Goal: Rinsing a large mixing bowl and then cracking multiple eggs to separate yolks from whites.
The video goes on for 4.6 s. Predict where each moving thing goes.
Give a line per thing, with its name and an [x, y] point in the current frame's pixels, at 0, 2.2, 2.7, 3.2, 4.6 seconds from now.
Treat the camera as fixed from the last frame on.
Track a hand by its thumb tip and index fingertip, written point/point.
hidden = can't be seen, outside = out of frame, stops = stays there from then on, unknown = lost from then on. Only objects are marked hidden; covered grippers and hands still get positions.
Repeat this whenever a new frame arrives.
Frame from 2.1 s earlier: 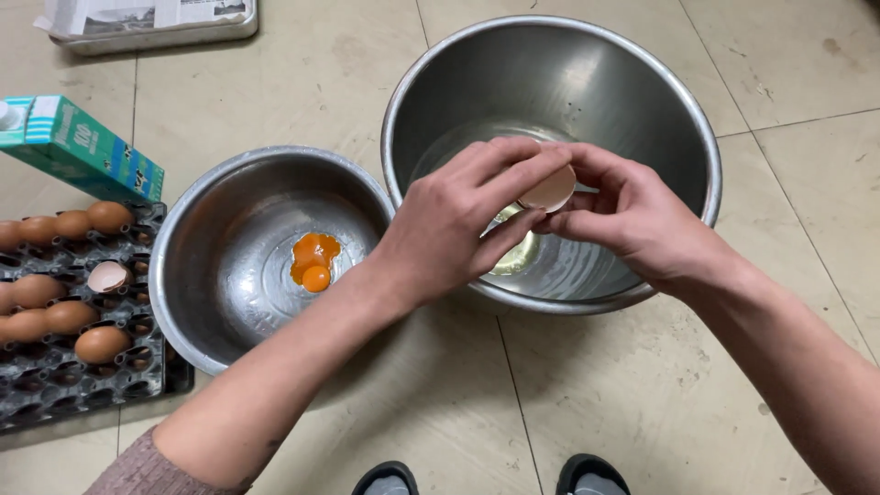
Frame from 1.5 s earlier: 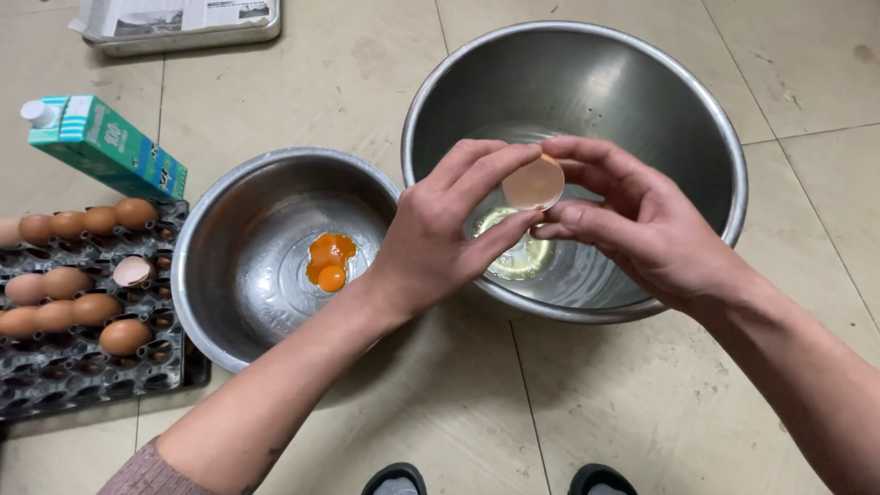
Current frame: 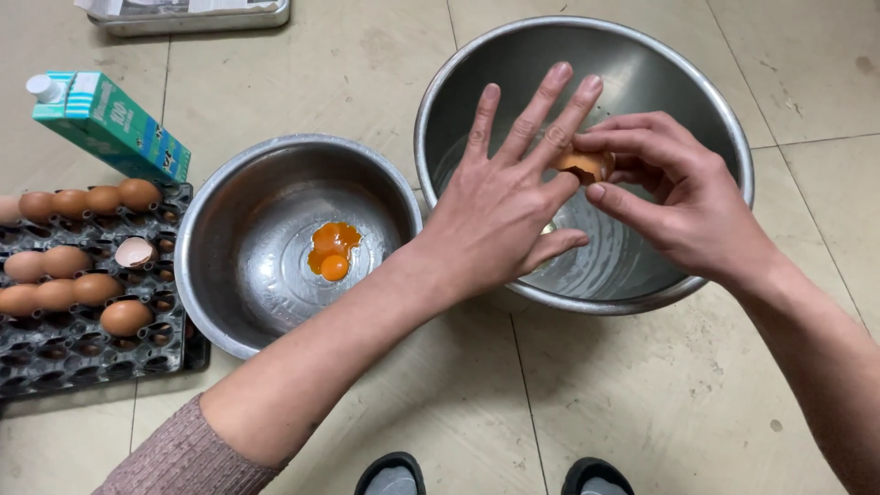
empty cracked eggshell: [583, 165] [128, 247] [134, 253] stops
brown egg: [96, 289] hidden hidden [61, 271] [520, 250]
left hand: [587, 244]/[591, 159] [155, 248]/[127, 235] [120, 287]/[101, 278] [109, 273]/[83, 256] [491, 294]/[544, 255]

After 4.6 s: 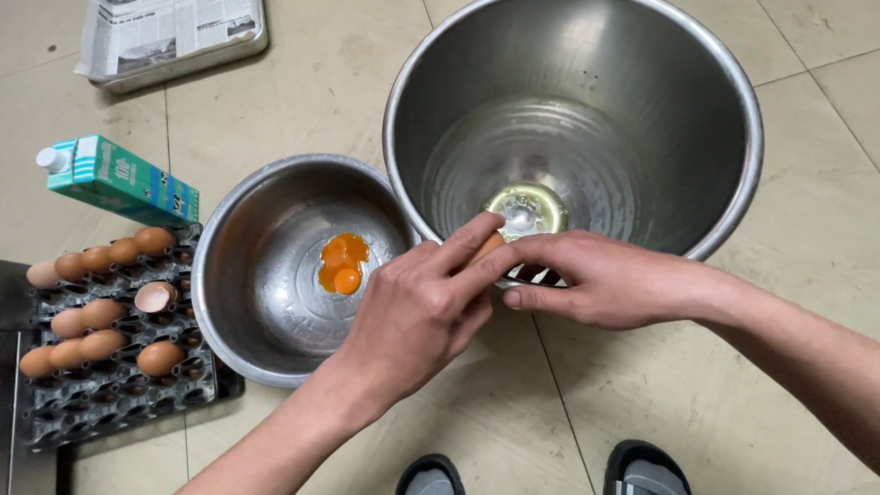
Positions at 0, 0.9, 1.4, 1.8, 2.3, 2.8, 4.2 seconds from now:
brown egg: [485, 247] [481, 244] [477, 242] [471, 216] [519, 178] [517, 186] [516, 156]
left hand: [476, 293]/[520, 246] [477, 292]/[514, 249] [471, 285]/[506, 244] [480, 213]/[508, 177] [515, 187]/[515, 146] [527, 200]/[522, 164] [501, 166]/[501, 120]
right hand: [505, 300]/[481, 279] [506, 297]/[486, 281] [505, 298]/[479, 273] [505, 240]/[487, 179] [524, 204]/[514, 152] [517, 205]/[515, 163] [530, 196]/[531, 122]

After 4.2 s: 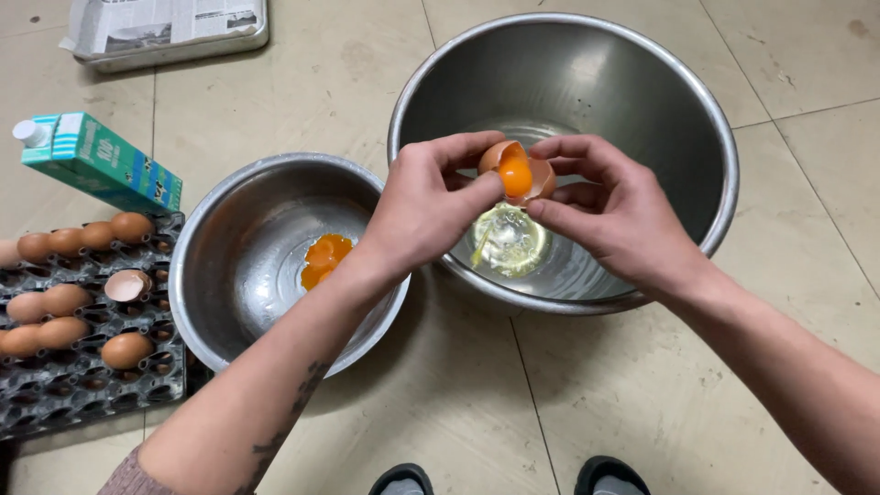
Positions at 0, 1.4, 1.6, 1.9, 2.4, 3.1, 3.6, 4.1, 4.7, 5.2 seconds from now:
brown egg: [517, 172] [517, 170] [522, 179] [536, 178] [527, 174] [528, 182] [524, 176] [518, 173] [500, 167] [488, 168]
left hand: [503, 180]/[504, 137] [497, 185]/[506, 134] [505, 193]/[525, 140] [478, 169]/[492, 121] [507, 197]/[511, 148] [506, 167]/[512, 130] [490, 192]/[504, 142] [499, 189]/[502, 148] [479, 177]/[487, 136] [481, 167]/[485, 143]
right hand: [528, 211]/[533, 141] [541, 204]/[536, 153] [533, 209]/[533, 163] [541, 203]/[539, 155] [544, 194]/[540, 138] [535, 209]/[530, 160] [539, 204]/[532, 150] [549, 195]/[546, 143] [544, 205]/[540, 126] [515, 261]/[489, 176]

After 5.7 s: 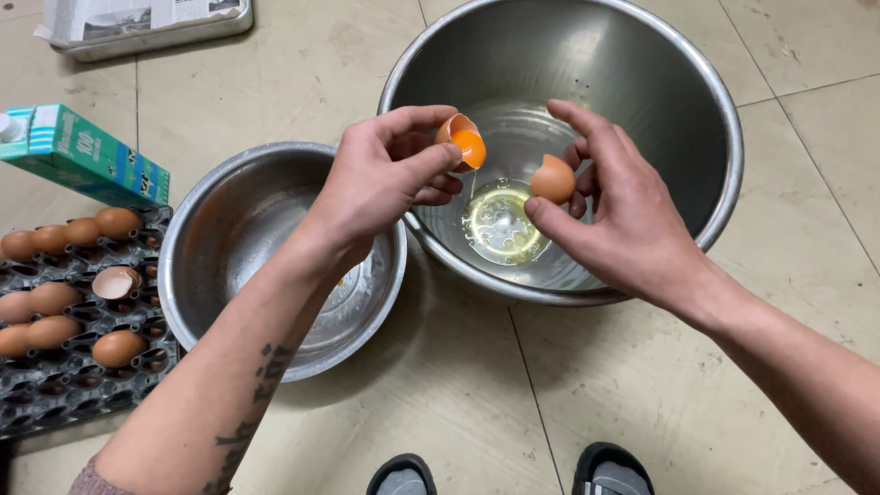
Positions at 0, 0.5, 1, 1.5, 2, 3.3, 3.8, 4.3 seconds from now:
brown egg: [470, 147] [277, 184] [541, 180] [507, 176] [201, 174] [114, 278] stops
brown egg: [117, 348] [117, 348] [117, 348] [117, 348] [117, 348] [126, 340] [160, 237] [417, 229]
left hand: [461, 148]/[464, 121] [279, 191]/[272, 157] [268, 199]/[256, 173] [507, 204]/[501, 142] [236, 188]/[199, 154] [142, 336]/[111, 336] [168, 240]/[139, 221] [436, 251]/[442, 186]
right hand: [532, 207]/[545, 112] [555, 178]/[553, 133] [544, 198]/[535, 153] [527, 211]/[511, 152] [547, 199]/[533, 129] [548, 178]/[522, 146] [533, 189]/[512, 160] [505, 245]/[479, 218]

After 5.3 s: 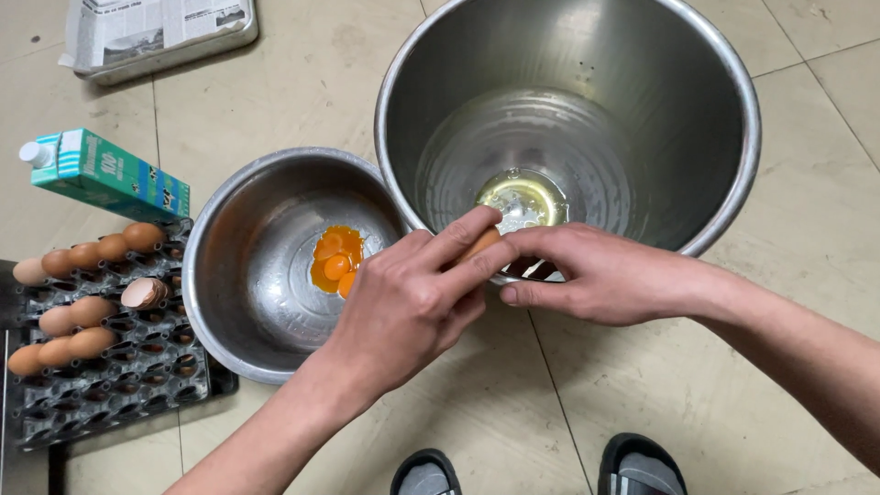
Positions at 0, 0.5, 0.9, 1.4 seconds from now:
brown egg: [480, 243] [476, 242] [470, 238] [486, 205]
left hand: [471, 286]/[514, 242] [464, 283]/[514, 240] [460, 282]/[502, 239] [490, 184]/[522, 175]
right hand: [503, 297]/[469, 278] [502, 296]/[467, 277] [500, 294]/[473, 268] [498, 230]/[471, 163]

